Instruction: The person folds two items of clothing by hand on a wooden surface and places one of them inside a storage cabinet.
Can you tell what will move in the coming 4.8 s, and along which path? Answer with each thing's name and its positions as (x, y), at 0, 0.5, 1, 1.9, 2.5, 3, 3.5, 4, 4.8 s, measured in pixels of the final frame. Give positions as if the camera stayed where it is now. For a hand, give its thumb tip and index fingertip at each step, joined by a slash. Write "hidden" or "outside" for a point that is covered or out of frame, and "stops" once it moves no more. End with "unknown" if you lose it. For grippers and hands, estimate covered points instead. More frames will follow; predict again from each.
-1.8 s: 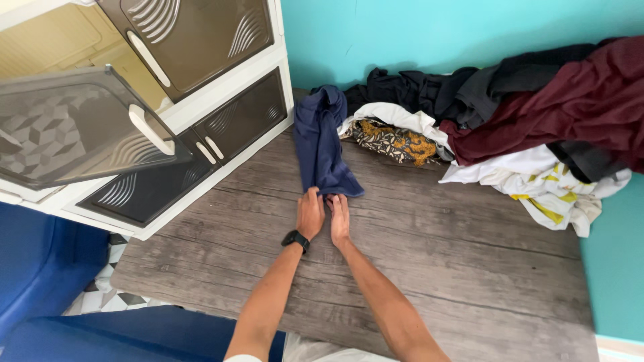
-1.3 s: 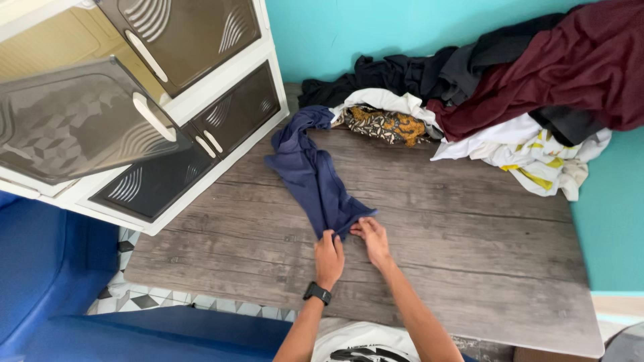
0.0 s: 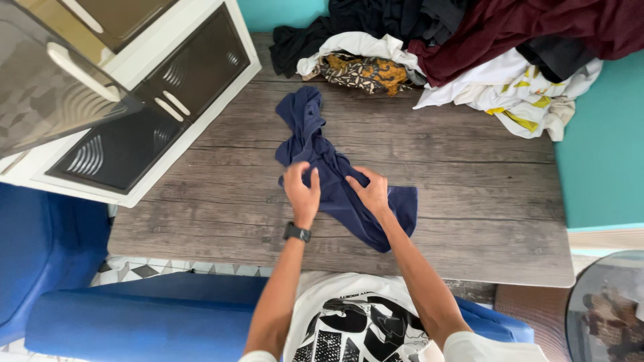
navy blue T-shirt: (337, 179) (355, 185) (353, 191) (349, 189) (347, 191) (355, 197) (325, 202) (335, 211) (344, 206)
left hand: (316, 171)/(307, 164) (309, 148)/(304, 142) (296, 183)/(290, 182) (261, 155)/(264, 151) (272, 182)/(261, 182) (273, 181)/(276, 183) (214, 154)/(220, 142) (214, 177)/(218, 160) (265, 158)/(267, 155)
right hand: (347, 178)/(353, 168) (403, 176)/(409, 168) (416, 186)/(425, 180) (420, 200)/(426, 194) (352, 154)/(356, 133) (405, 171)/(414, 170) (413, 193)/(420, 178) (470, 199)/(464, 193) (443, 184)/(453, 184)

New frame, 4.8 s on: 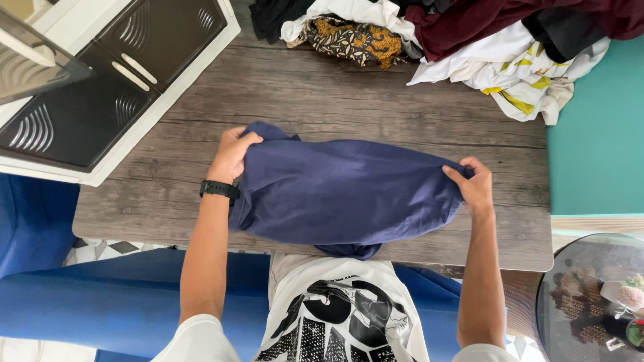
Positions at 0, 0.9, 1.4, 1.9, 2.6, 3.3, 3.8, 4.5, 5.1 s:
navy blue T-shirt: (342, 191) (344, 166) (347, 151) (352, 125) (350, 101) (346, 112) (344, 121) (348, 125) (347, 128)
left hand: (259, 139)/(261, 135) (269, 114)/(276, 99) (310, 123)/(299, 102) (317, 98)/(304, 73) (294, 95)/(287, 83) (260, 161)/(241, 147) (246, 155)/(239, 146) (236, 116)/(235, 124) (265, 182)/(256, 180)
right hand: (445, 169)/(455, 169) (453, 130)/(462, 119) (399, 133)/(423, 117) (400, 102)/(423, 81) (415, 82)/(421, 77) (405, 163)/(433, 163) (420, 163)/(420, 156) (451, 147)/(452, 150) (405, 174)/(410, 159)

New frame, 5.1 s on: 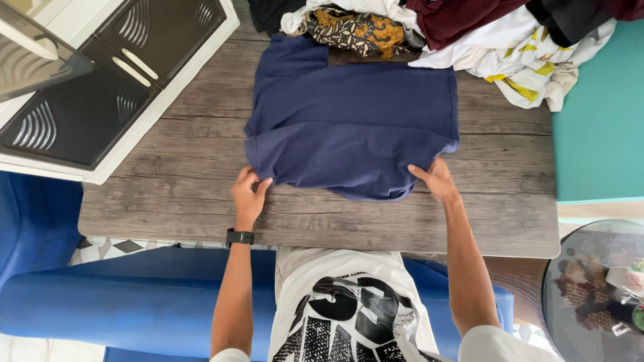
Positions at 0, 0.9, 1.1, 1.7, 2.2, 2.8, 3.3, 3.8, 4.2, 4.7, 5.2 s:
navy blue T-shirt: (350, 123) (352, 146) (352, 145) (352, 151) (350, 147) (348, 147) (342, 136) (343, 122) (347, 117) (342, 122) (343, 126)
left hand: (270, 179)/(260, 177) (259, 202)/(251, 200) (259, 205)/(254, 201) (257, 219)/(236, 191) (281, 143)/(271, 124) (277, 117)/(271, 106) (288, 90)/(271, 68) (287, 68)/(268, 48) (281, 89)/(264, 67) (256, 172)/(237, 151) (256, 180)/(238, 167)
right hand: (409, 167)/(414, 152) (445, 184)/(454, 176) (456, 185)/(450, 182) (471, 211)/(496, 197) (401, 148)/(418, 129) (410, 126)/(425, 116) (394, 104)/(416, 80) (384, 84)/(413, 55) (397, 82)/(418, 58) (407, 154)/(431, 133) (422, 188)/(449, 172)

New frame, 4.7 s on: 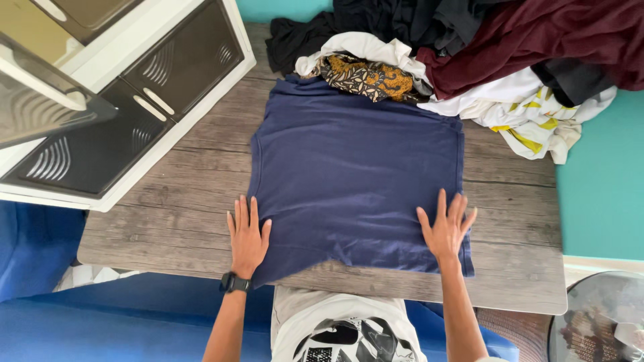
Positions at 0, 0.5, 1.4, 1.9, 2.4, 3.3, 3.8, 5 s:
navy blue T-shirt: (357, 176) (358, 180) (362, 174) (356, 178) (362, 186) (367, 194) (371, 203) (358, 201)
left hand: (269, 220)/(251, 199) (268, 229)/(251, 213) (271, 222)/(256, 207) (268, 226)/(257, 221) (263, 232)/(258, 235) (264, 230)/(263, 224) (286, 259)/(256, 232) (265, 295)/(268, 283)
right hand: (419, 211)/(444, 191) (432, 245)/(460, 232) (430, 235)/(463, 222) (430, 236)/(456, 221) (448, 245)/(471, 238) (459, 262)/(465, 260) (455, 277)/(460, 270) (477, 288)/(477, 294)

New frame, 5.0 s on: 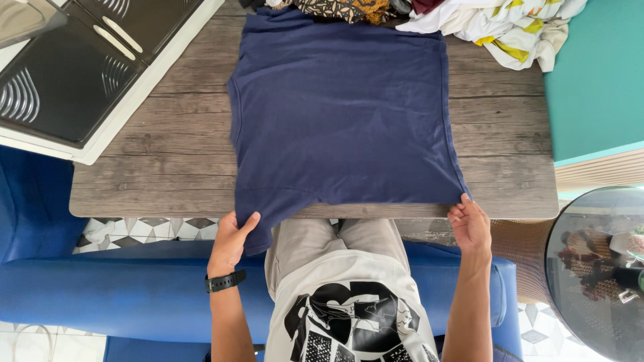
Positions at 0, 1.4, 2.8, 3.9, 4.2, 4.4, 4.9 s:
navy blue T-shirt: (340, 119) (335, 85) (330, 83) (325, 77) (326, 76) (325, 76) (319, 71)
left hand: (256, 215)/(259, 207) (238, 114)/(243, 113) (238, 105)/(241, 107) (235, 129)/(229, 112) (240, 122)/(240, 111) (242, 126)/(239, 108) (254, 127)/(244, 112)
right hand: (466, 196)/(466, 201) (449, 125)/(440, 126) (317, 128)/(316, 129) (298, 120)/(301, 125) (295, 117)/(303, 116) (295, 121)/(309, 117) (295, 114)/(299, 104)

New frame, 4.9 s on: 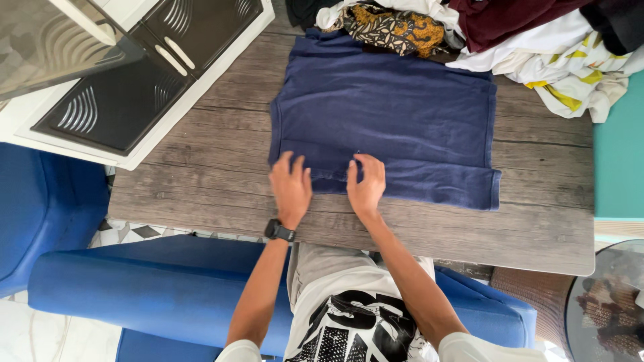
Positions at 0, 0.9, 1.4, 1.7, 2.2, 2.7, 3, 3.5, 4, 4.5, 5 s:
navy blue T-shirt: (382, 123) (391, 125) (394, 129) (394, 130) (391, 142) (390, 135) (390, 133) (390, 140) (387, 139) (391, 136) (390, 130)
left hand: (308, 170)/(299, 154) (319, 164)/(301, 151) (344, 159)/(328, 137) (341, 163)/(328, 142) (337, 178)/(324, 156) (333, 172)/(322, 152) (333, 150)/(320, 133) (321, 75)/(304, 59) (319, 52)/(309, 45) (320, 30)/(315, 24) (324, 37)/(320, 30)
right hand: (352, 162)/(357, 152) (421, 168)/(440, 144) (463, 165)/(480, 146) (463, 170)/(481, 152) (460, 186)/(479, 168) (458, 182)/(478, 165) (465, 155)/(482, 143) (472, 90)/(478, 76) (473, 79)/(478, 71) (487, 72)/(490, 71) (493, 82)/(496, 81)

